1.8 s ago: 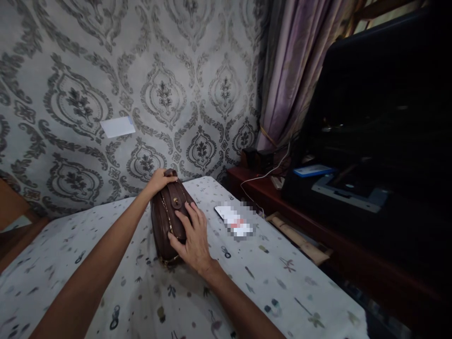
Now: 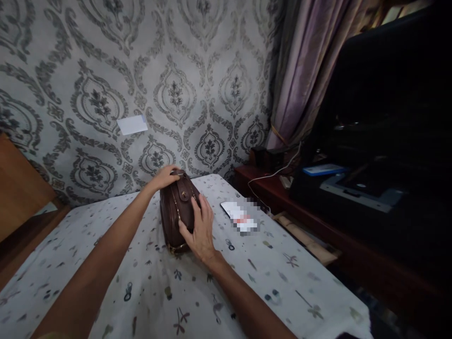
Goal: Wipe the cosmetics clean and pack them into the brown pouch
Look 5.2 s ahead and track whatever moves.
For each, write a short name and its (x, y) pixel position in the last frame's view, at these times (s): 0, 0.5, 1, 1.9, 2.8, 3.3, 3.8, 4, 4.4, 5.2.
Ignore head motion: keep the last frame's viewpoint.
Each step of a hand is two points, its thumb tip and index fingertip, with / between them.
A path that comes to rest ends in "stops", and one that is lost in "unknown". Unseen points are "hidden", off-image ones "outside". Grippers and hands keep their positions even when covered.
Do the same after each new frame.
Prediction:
left hand: (179, 178)/(180, 175) (187, 172)/(182, 177) (180, 177)/(179, 172) (170, 184)/(166, 188) (189, 175)/(185, 179) (190, 177)/(184, 181) (174, 182)/(172, 184) (171, 184)/(169, 186) (171, 184)/(169, 188) (173, 187)/(169, 191)
right hand: (183, 220)/(189, 199) (183, 221)/(186, 203) (182, 222)/(184, 204) (181, 221)/(181, 207) (183, 222)/(187, 205) (182, 222)/(186, 204) (183, 220)/(183, 202) (184, 220)/(183, 199) (184, 221)/(179, 204) (185, 222)/(177, 210)

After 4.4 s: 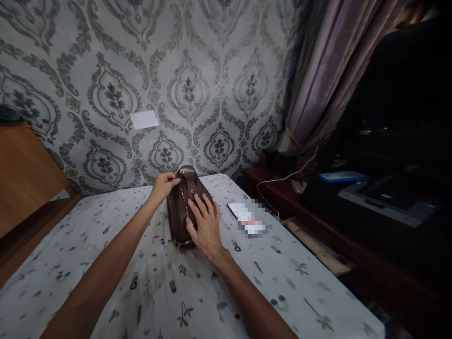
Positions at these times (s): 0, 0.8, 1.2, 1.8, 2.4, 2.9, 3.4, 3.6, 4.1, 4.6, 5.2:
left hand: (180, 180)/(177, 183) (181, 183)/(177, 187) (183, 191)/(180, 180) (187, 197)/(189, 177) (194, 174)/(196, 179) (199, 178)/(194, 180) (198, 177)/(194, 181) (199, 178)/(194, 183) (200, 182)/(195, 186) stops
right hand: (191, 217)/(187, 201) (192, 218)/(184, 206) (192, 218)/(185, 203) (192, 218)/(192, 200) (187, 226)/(186, 209) (195, 219)/(198, 204) (192, 221)/(196, 203) (192, 220)/(195, 204) (188, 222)/(195, 203) (187, 220)/(196, 203) (185, 220)/(194, 201)

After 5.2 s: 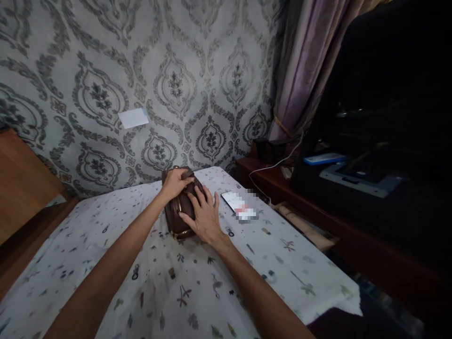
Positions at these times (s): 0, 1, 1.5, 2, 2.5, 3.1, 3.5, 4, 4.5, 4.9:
left hand: (193, 178)/(190, 182) (175, 180)/(174, 181) (172, 178)/(168, 184) (175, 186)/(175, 181) (174, 193)/(175, 181) (170, 181)/(171, 187) (173, 183)/(172, 189) (187, 183)/(188, 174) (191, 175)/(188, 180) (191, 175)/(188, 180)
right hand: (180, 212)/(187, 194) (183, 214)/(180, 199) (185, 213)/(177, 201) (185, 212)/(179, 201) (185, 214)/(181, 200) (185, 216)/(176, 205) (184, 216)/(176, 205) (203, 203)/(207, 189) (200, 202)/(204, 192) (195, 208)/(202, 189)

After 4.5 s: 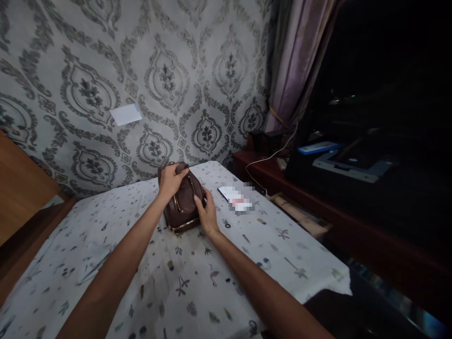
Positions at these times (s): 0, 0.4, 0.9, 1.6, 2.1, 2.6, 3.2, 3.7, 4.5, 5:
left hand: (187, 170)/(184, 175) (187, 170)/(184, 175) (188, 171)/(184, 177) (188, 172)/(185, 177) (187, 172)/(185, 177) (184, 180)/(188, 176) (189, 178)/(189, 177) (185, 173)/(183, 177) (189, 178)/(187, 182) (191, 181)/(188, 186)
right hand: (196, 196)/(200, 186) (192, 202)/(198, 184) (190, 204)/(199, 184) (184, 208)/(201, 184) (180, 206)/(201, 184) (179, 206)/(201, 185) (191, 202)/(201, 184) stops

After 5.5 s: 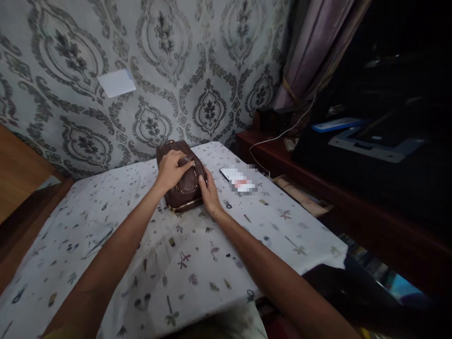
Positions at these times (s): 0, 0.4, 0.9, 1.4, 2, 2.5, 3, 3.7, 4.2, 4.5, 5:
left hand: (191, 161)/(188, 166) (191, 160)/(188, 166) (192, 160)/(189, 168) (194, 165)/(194, 166) (168, 161)/(171, 163) (170, 161)/(171, 167) (170, 166)/(171, 173) (170, 176)/(176, 176) (169, 182)/(177, 178) (171, 185)/(179, 182) (178, 184)/(183, 173)
right hand: (200, 175)/(201, 164) (190, 185)/(203, 165) (190, 185)/(203, 165) (190, 185)/(203, 164) (190, 184)/(203, 164) (190, 184)/(203, 164) (186, 188)/(204, 164) stops

